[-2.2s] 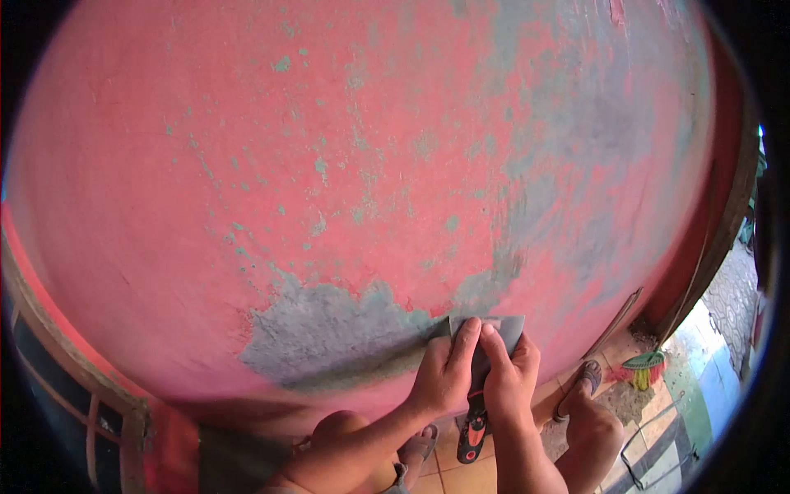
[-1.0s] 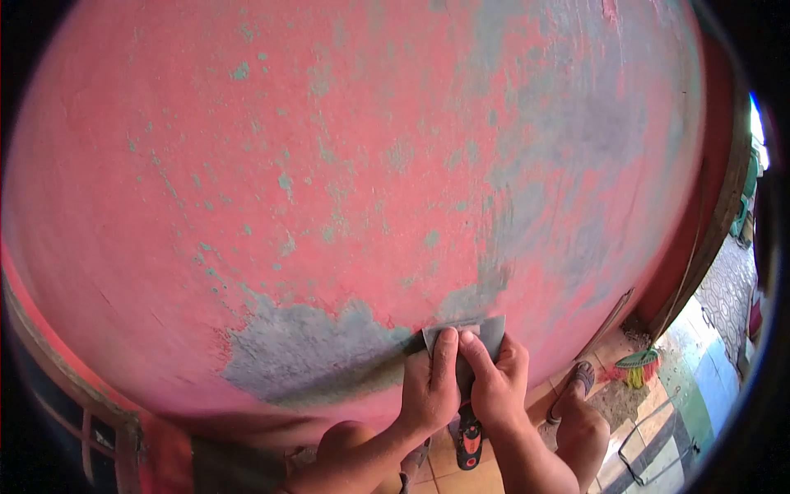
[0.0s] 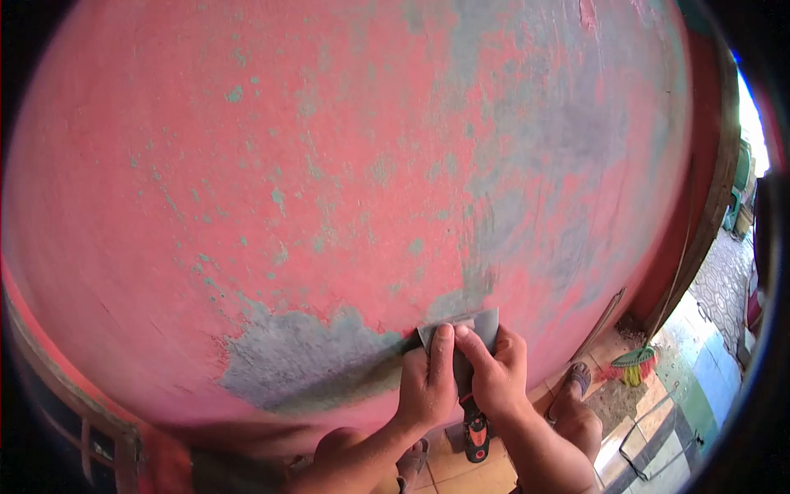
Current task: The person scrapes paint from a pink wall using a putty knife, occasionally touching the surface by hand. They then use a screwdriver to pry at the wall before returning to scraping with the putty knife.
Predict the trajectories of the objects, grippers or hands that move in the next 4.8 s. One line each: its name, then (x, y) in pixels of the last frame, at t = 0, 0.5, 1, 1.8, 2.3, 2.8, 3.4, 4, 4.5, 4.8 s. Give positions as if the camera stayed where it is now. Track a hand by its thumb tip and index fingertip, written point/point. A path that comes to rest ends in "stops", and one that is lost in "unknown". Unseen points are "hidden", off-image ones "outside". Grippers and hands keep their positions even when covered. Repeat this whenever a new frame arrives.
left hand: (443, 331)/(463, 353) (445, 334)/(464, 348) (447, 331)/(467, 335) (445, 332)/(465, 345) (443, 329)/(462, 348) (436, 341)/(458, 347) (432, 336)/(453, 352) (436, 339)/(456, 356) stops

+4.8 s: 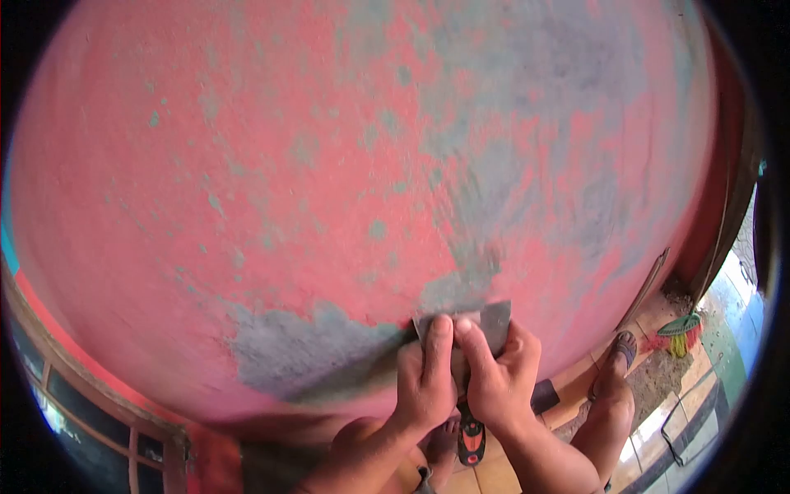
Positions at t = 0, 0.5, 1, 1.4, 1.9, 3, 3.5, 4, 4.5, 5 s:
putty knife with black and orange handle: (463, 374) (553, 350) (653, 316) (660, 314) (658, 316) (643, 323) (552, 376) (466, 375) (462, 361) (454, 361)
left hand: (438, 327)/(468, 348) (449, 397)/(445, 399) (494, 387)/(497, 351) (474, 385)/(478, 360) (387, 362)/(362, 329) (431, 344)/(369, 294) (507, 427)/(517, 356) (440, 350)/(472, 353) (455, 364)/(448, 343) (459, 365)/(459, 345)
right hand: (465, 327)/(462, 330) (574, 290)/(561, 297) (669, 277)/(657, 279) (681, 275)/(668, 273) (681, 276)/(668, 273) (663, 282)/(651, 283) (569, 320)/(559, 321) (464, 341)/(463, 348) (461, 339)/(473, 323) (458, 341)/(465, 329)

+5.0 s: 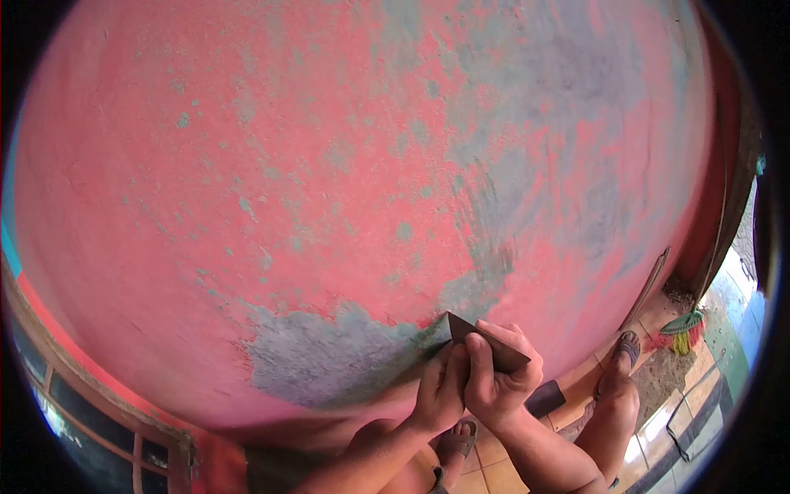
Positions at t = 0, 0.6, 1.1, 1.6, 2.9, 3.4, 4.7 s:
putty knife with black and orange handle: (469, 358) (479, 374) (478, 373) (483, 378) (477, 390) (479, 379) (475, 375)
left hand: (473, 363)/(472, 344) (444, 343)/(479, 355) (451, 347)/(468, 371) (440, 337)/(479, 344) (444, 334)/(477, 367) (451, 327)/(484, 343) (451, 331)/(479, 341)
right hand: (474, 338)/(481, 325) (476, 322)/(478, 332) (478, 335)/(469, 342) (490, 356)/(470, 366) (477, 363)/(466, 376) (482, 358)/(473, 367) (485, 380)/(468, 372)

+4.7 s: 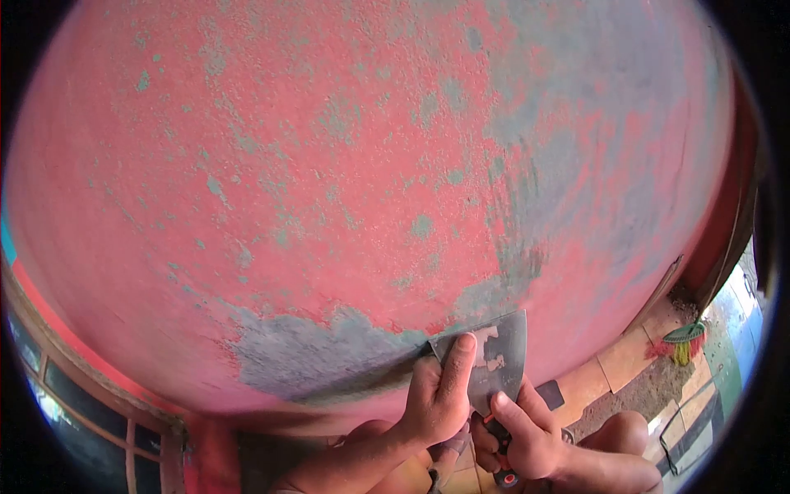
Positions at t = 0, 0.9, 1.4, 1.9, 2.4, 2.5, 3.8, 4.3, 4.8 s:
right hand: (498, 398)/(478, 386) (491, 404)/(485, 388) (491, 401)/(486, 387) (494, 400)/(490, 381) (495, 401)/(491, 387) (495, 401)/(492, 383) (500, 397)/(495, 376) unknown

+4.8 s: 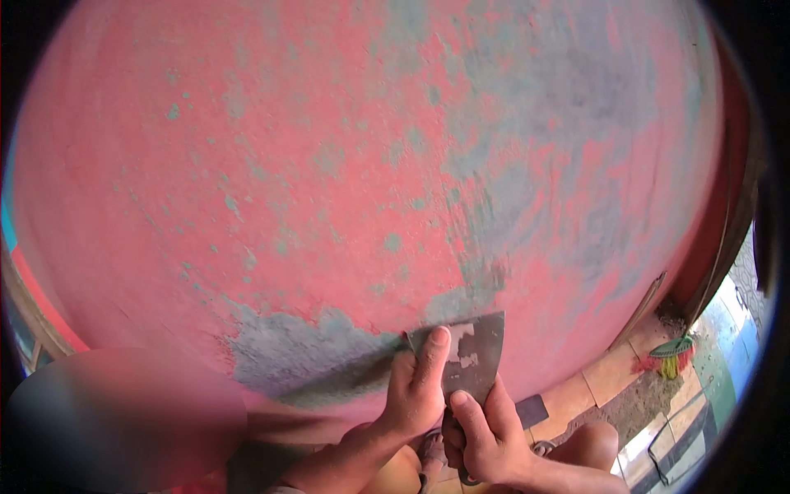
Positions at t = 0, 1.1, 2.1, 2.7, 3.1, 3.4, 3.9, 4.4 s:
putty knife with black and orange handle: (463, 390) (621, 338) (602, 348) (564, 362) (490, 395) (457, 402) (445, 402) (451, 396)
left hand: (436, 332)/(464, 354) (463, 395)/(492, 361) (321, 398)/(304, 375) (303, 413)/(267, 383) (281, 408)/(247, 375) (393, 428)/(381, 397) (427, 365)/(449, 368) (434, 359)/(452, 355)
right hand: (459, 397)/(458, 379) (630, 327)/(608, 331) (614, 322)/(602, 334) (580, 330)/(566, 327) (489, 380)/(486, 367) (456, 379)/(451, 375) (452, 373)/(447, 375) (458, 366)/(449, 368)

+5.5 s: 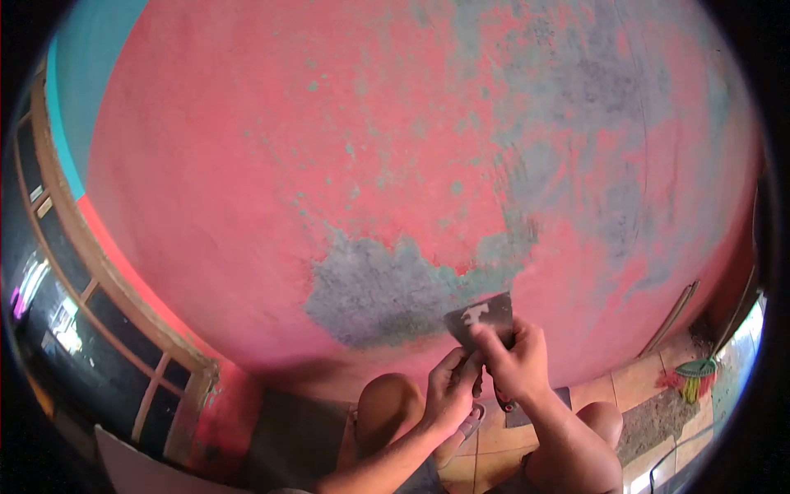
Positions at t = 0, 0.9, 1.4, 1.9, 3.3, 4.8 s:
putty knife with black and orange handle: (488, 346) (530, 352) hidden hidden (375, 296) (353, 338)
left hand: (477, 355)/(485, 359) (437, 397)/(468, 406) unknown
right hand: (481, 327)/(484, 333) (524, 307)/(518, 316) unknown

